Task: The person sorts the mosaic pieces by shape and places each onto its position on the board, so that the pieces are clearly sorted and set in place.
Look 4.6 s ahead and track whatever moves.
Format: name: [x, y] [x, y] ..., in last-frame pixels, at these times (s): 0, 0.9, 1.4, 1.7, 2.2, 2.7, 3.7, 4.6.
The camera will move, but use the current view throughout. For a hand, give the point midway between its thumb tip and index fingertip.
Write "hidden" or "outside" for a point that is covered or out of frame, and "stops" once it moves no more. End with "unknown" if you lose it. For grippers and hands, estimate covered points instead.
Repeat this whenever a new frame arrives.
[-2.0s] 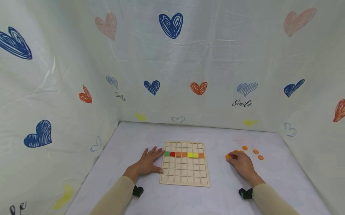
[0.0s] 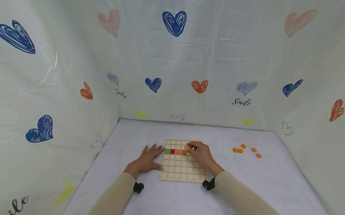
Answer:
orange round mosaic piece: [187, 147] [168, 153] [167, 156] stops
right hand: [185, 149] [165, 155] [164, 159] [164, 158] [164, 158] [167, 155] [222, 144] [236, 152]

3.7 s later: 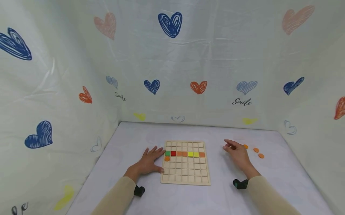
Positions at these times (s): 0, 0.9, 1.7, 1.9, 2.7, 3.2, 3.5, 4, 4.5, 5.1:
orange round mosaic piece: hidden [237, 151] [232, 145] [229, 143] [211, 140] [204, 140] [201, 140] [195, 142] [185, 146] [176, 153]
right hand: [224, 145] [238, 152] [232, 146] [228, 144] [211, 140] [203, 141] [199, 141] [192, 143] [183, 148] [174, 155]

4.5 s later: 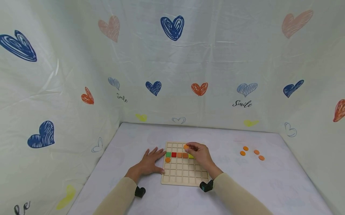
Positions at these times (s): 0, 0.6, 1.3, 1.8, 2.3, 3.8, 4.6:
orange round mosaic piece: [186, 147] [177, 154] [174, 160] stops
right hand: [184, 149] [174, 156] [171, 162] [172, 162] [178, 157] [243, 153] [243, 155]

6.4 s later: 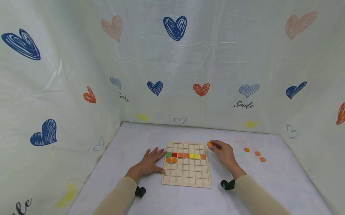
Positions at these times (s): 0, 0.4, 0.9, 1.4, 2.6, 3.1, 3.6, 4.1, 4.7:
orange round mosaic piece: [210, 144] [203, 145] [196, 148] [193, 150] [183, 155] [182, 157] [180, 160] stops
right hand: [209, 145] [201, 147] [195, 150] [191, 152] [181, 157] [180, 159] [178, 163] [179, 161] [213, 150]

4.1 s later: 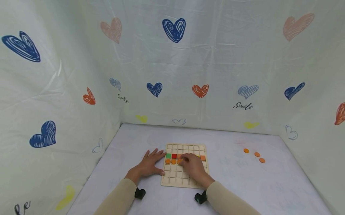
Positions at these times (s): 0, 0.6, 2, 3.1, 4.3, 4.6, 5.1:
orange round mosaic piece: [246, 150] [246, 150] [247, 151] [212, 145] [191, 156] [189, 157] [187, 160]
right hand: [179, 162] [212, 151] [248, 151] [211, 146] [189, 157] [188, 159] [186, 162]

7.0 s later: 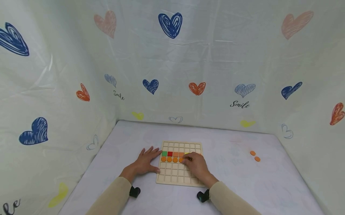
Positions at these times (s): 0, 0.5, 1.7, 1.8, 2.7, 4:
orange round mosaic piece: [253, 153] [253, 153] [253, 153] [253, 153] [228, 148] [202, 147]
right hand: [181, 161] [200, 152] [254, 154] [255, 154] [228, 149] [201, 149]

